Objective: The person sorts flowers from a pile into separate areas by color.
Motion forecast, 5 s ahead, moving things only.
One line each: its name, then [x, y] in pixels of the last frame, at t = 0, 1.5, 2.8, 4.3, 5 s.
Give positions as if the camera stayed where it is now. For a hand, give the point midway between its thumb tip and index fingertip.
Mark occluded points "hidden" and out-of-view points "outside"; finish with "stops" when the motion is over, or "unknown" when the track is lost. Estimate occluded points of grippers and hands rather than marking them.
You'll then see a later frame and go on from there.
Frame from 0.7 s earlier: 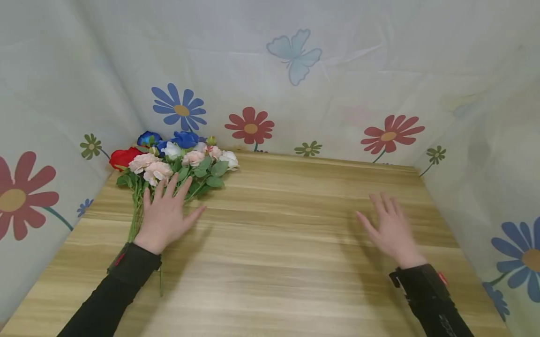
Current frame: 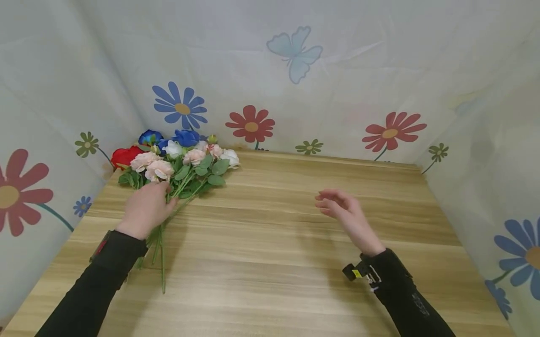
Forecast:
pink flower stem: [159, 187] [159, 190] [152, 195] [173, 201] [230, 199]
left hand: [181, 196] [169, 203] [165, 209] [183, 200] [240, 194]
right hand: [324, 195] [302, 204] [302, 208] [297, 211] [271, 230]

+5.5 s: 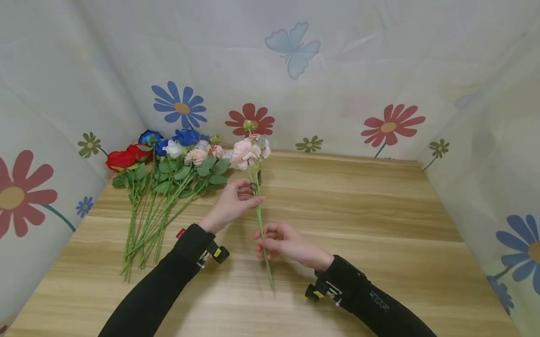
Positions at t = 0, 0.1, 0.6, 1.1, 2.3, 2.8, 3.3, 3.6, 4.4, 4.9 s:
pink flower stem: [257, 198] [260, 199] [267, 204] [290, 204] [359, 202] [386, 204] [410, 203] [408, 208] [401, 211] [401, 209]
left hand: [265, 192] [268, 193] [271, 194] [250, 190] [216, 190] [215, 191] stops
right hand: [261, 239] [264, 240] [271, 241] [291, 239] [357, 237] [383, 239] [406, 235] [412, 239] [409, 235] [409, 231]

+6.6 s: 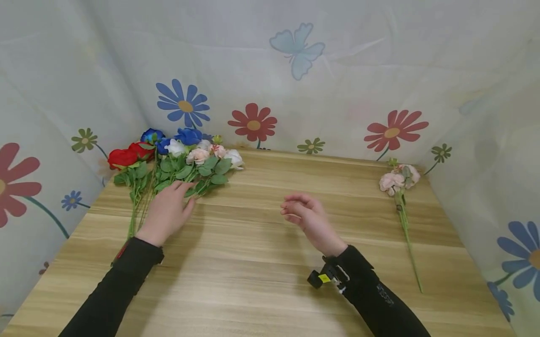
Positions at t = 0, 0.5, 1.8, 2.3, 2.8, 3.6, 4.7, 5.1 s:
blue rose: [173, 170] [173, 170] [172, 171] [169, 164] [175, 152] [233, 163] [266, 180] [272, 187]
left hand: [201, 190] [174, 190] [169, 204] [168, 198] [175, 188] [235, 194] [281, 207] [284, 212]
right hand: [289, 201] [271, 205] [271, 209] [271, 210] [275, 212] [284, 221] [281, 234] [280, 240]

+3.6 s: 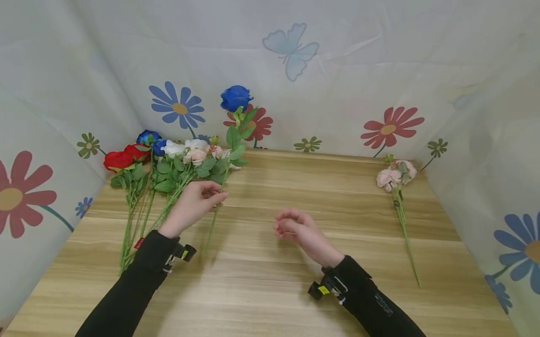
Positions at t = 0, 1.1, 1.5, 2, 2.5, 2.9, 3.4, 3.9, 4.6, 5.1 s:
blue rose: [229, 162] [262, 179] [268, 186] [276, 186] [296, 188] [324, 189] [347, 185] [348, 199] [345, 201] [344, 201]
left hand: [232, 193] [278, 206] [281, 210] [282, 208] [266, 204] [247, 199] [230, 197] stops
right hand: [281, 219] [279, 232] [278, 239] [282, 237] [301, 236] [324, 234] [349, 232] [358, 240] stops

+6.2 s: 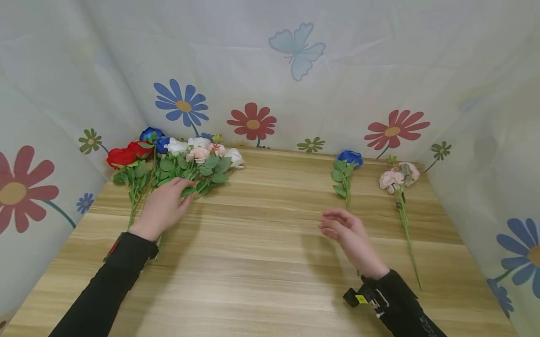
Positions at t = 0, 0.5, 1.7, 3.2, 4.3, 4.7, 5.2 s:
pink flower stem with leaves: [187, 178] [187, 178] [188, 180] [185, 173] [240, 178] [254, 179] [266, 181]
left hand: [202, 190] [184, 188] [174, 213] [173, 203] [239, 207] [257, 208] [272, 210]
right hand: [327, 215] [308, 209] [290, 218] [291, 219] [281, 230] [274, 240] [263, 253]

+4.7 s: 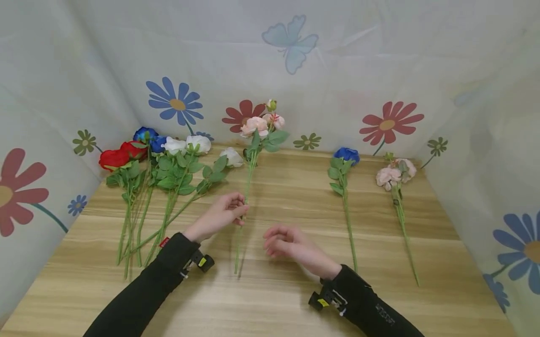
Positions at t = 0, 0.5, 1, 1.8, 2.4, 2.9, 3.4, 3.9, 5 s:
pink flower stem with leaves: [250, 178] [262, 180] [264, 184] [285, 195] [312, 194] [346, 193] [390, 186] [412, 204] [407, 206]
left hand: [253, 207] [268, 209] [272, 210] [239, 200] [233, 202] [232, 205] stops
right hand: [270, 239] [259, 253] [264, 256] [287, 258] [318, 257] [354, 255] [389, 246] [409, 255] [404, 247]

